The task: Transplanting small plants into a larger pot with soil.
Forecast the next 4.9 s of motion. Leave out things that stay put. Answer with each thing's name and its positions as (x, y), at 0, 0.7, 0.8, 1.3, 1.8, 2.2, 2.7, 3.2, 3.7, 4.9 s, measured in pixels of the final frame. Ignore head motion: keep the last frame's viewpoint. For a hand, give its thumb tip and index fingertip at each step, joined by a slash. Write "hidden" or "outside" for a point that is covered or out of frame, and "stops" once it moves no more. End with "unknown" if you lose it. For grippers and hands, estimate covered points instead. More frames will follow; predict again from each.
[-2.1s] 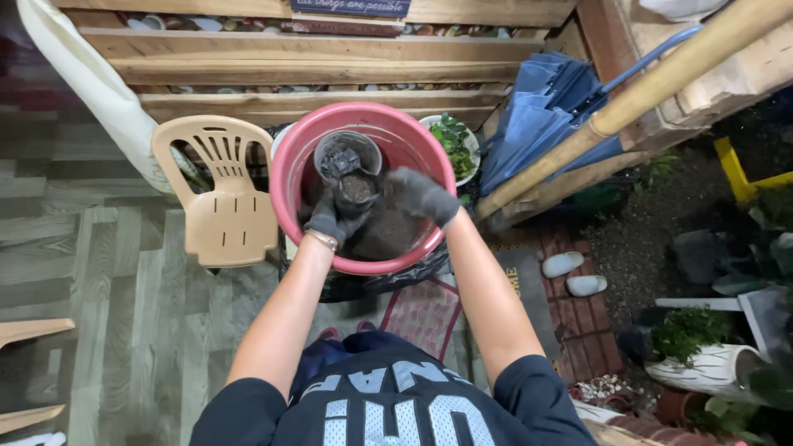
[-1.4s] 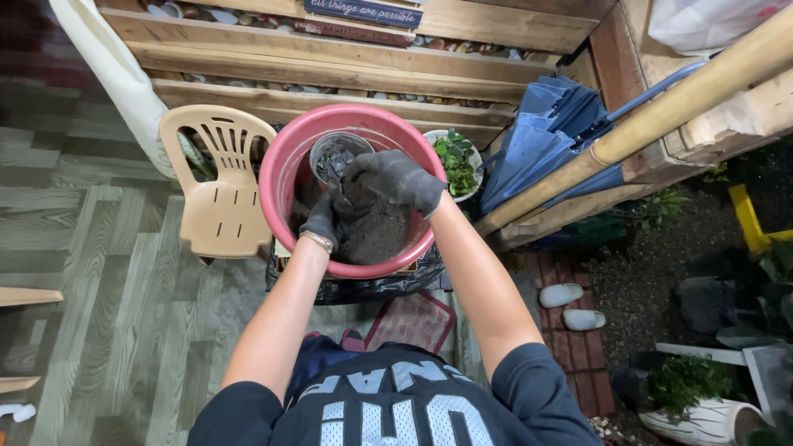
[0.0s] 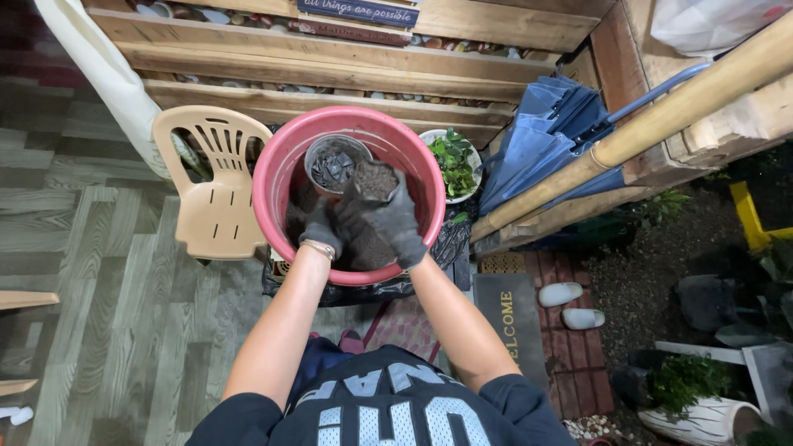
small black soil-filled nursery bag: (373, 186) (370, 186) (354, 202) (369, 187) (358, 192) (356, 199) (362, 176) (340, 186) (336, 186) (350, 196)
left hand: (326, 196)/(346, 197) (321, 200)/(345, 196) (333, 187)/(355, 185) (321, 195)/(342, 197) (330, 191)/(340, 187) (332, 191)/(349, 189) (318, 185)/(341, 184) (314, 182)/(339, 177) (310, 182)/(333, 175) (326, 187)/(351, 184)
right hand: (352, 204)/(379, 168) (351, 206)/(382, 167) (340, 221)/(368, 171) (349, 201)/(373, 168) (343, 211)/(367, 169) (333, 229)/(358, 174) (350, 194)/(379, 149) (355, 226)/(353, 211) (375, 240)/(371, 237) (352, 221)/(355, 169)

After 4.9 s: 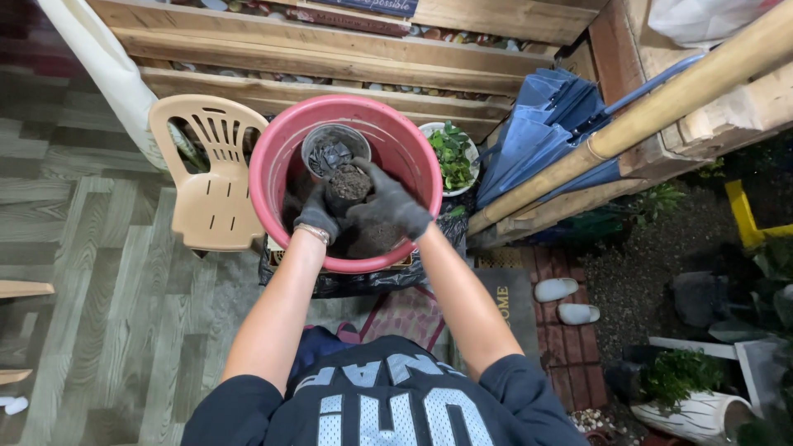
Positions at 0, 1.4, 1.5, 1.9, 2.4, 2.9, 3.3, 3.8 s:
small black soil-filled nursery bag: (348, 190) (340, 207) (341, 206) (341, 207) (339, 209) (339, 212) (350, 211) (350, 211)
left hand: (323, 179)/(349, 177) (325, 199)/(326, 200) (328, 213)/(326, 200) (342, 196)/(340, 195) (334, 200)/(320, 198) (314, 193)/(313, 197) (329, 191)/(315, 186) (352, 192)/(335, 170)
right hand: (350, 214)/(353, 162) (345, 201)/(350, 198) (346, 203)/(348, 198) (352, 201)/(355, 198) (347, 207)/(357, 203) (371, 213)/(369, 211) (368, 227)/(368, 216) (407, 209)/(408, 198)

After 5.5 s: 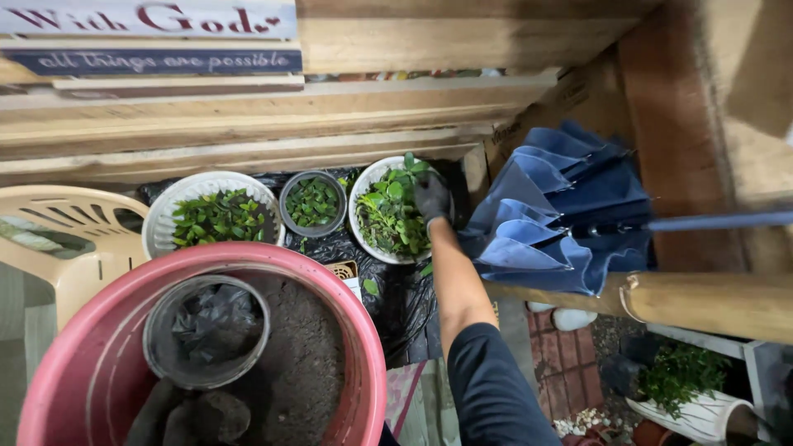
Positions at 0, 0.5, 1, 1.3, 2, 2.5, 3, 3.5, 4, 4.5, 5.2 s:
light green leafy cutting: hidden hidden hidden (386, 232) (332, 291) (193, 348) (152, 323) (180, 278) (184, 314) (130, 331) (229, 338)
bunch of dark green cuttings: (401, 182) (399, 196) (414, 201) (418, 197) (412, 200) (262, 298) (226, 323) (255, 320) stops
right hand: (414, 185)/(419, 176) (394, 212)/(402, 203) (405, 229)/(405, 221) (419, 218)/(420, 218) (420, 266)/(419, 252) (259, 354)/(257, 342) (205, 430)/(198, 392) (443, 242)/(442, 230) (420, 203)/(423, 191) (432, 196)/(431, 191) (291, 396)/(278, 367)

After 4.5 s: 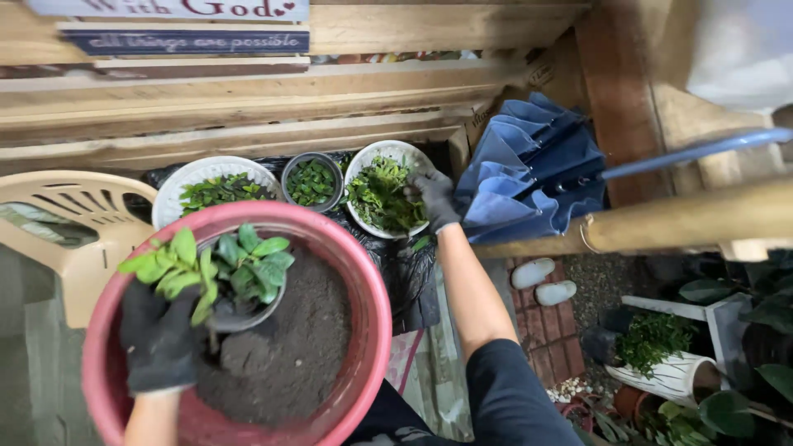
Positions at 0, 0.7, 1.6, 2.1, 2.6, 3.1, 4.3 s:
small black soil-filled nursery bag: (247, 353) (247, 353) (247, 353) (247, 353) (285, 329) (289, 322) (309, 322)
light green leafy cutting: (174, 269) (253, 273) (316, 258) (277, 280) (288, 263) (290, 265) (313, 284)
left hand: (194, 290)/(161, 258) (256, 275)/(255, 262) (261, 304)/(254, 276) (279, 321)/(274, 293) (280, 291)/(274, 276) (277, 288)/(278, 274) (293, 275)/(295, 270)
right hand: (414, 176)/(413, 172) (303, 319)/(293, 294) (308, 315)/(300, 303) (299, 339)/(292, 326) (315, 353)/(312, 340) (310, 357)/(309, 346) (313, 357)/(331, 324)

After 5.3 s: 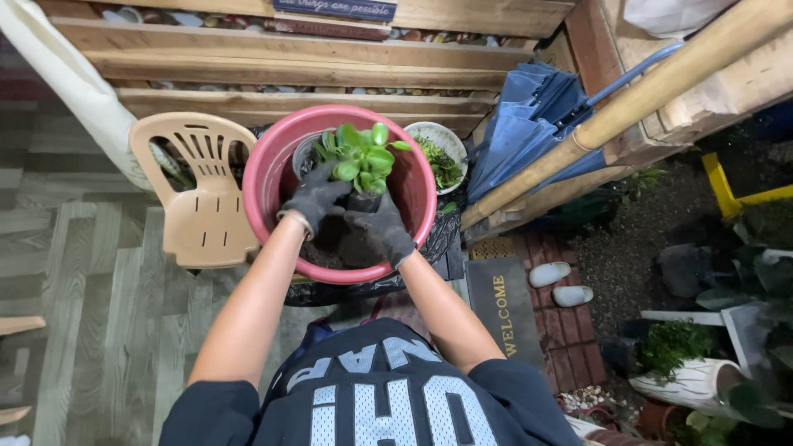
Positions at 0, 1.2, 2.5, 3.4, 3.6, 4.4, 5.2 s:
small black soil-filled nursery bag: (363, 203) (352, 221) (353, 223) (347, 215) (349, 216) (349, 217) (346, 203)
light green leafy cutting: (363, 157) (371, 173) (364, 177) (343, 164) (349, 165) (358, 163) (346, 148)
left hand: (347, 189)/(350, 171) (338, 190)/(357, 202) (343, 194)/(357, 200) (347, 210)/(354, 202) (342, 197)/(354, 198) (342, 196)/(354, 198) (341, 193)/(336, 174)
right hand: (345, 215)/(363, 178) (352, 197)/(352, 186) (353, 192)/(340, 197) (352, 198)/(340, 177) (353, 194)/(346, 177) (357, 196)/(353, 184) (359, 186)/(353, 167)

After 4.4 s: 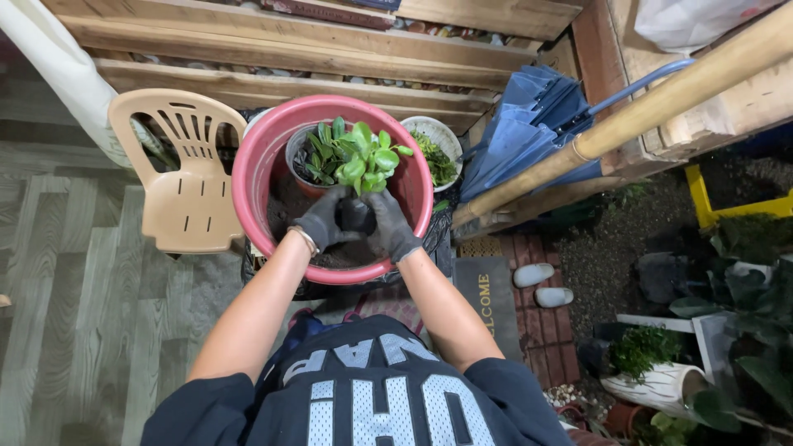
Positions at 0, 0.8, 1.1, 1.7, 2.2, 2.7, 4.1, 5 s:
small black soil-filled nursery bag: (356, 214) (354, 201) (356, 199) (362, 212) (359, 218) (359, 216) (351, 194) (359, 198)
light green leafy cutting: (368, 160) (358, 145) (372, 150) (378, 172) (373, 178) (369, 173) (339, 145) (372, 146)
left hand: (349, 193)/(361, 194) (350, 190)/(344, 169) (334, 174)/(351, 170) (350, 187)/(361, 184) (354, 185)/(363, 181) (352, 187)/(362, 185) (338, 178)/(354, 176) (356, 192)/(357, 166)
right hand: (366, 194)/(362, 181) (371, 186)/(365, 165) (382, 179)/(364, 169) (374, 186)/(357, 182) (370, 188)/(358, 183) (370, 186)/(356, 182) (366, 192)/(355, 171) (371, 184)/(367, 166)

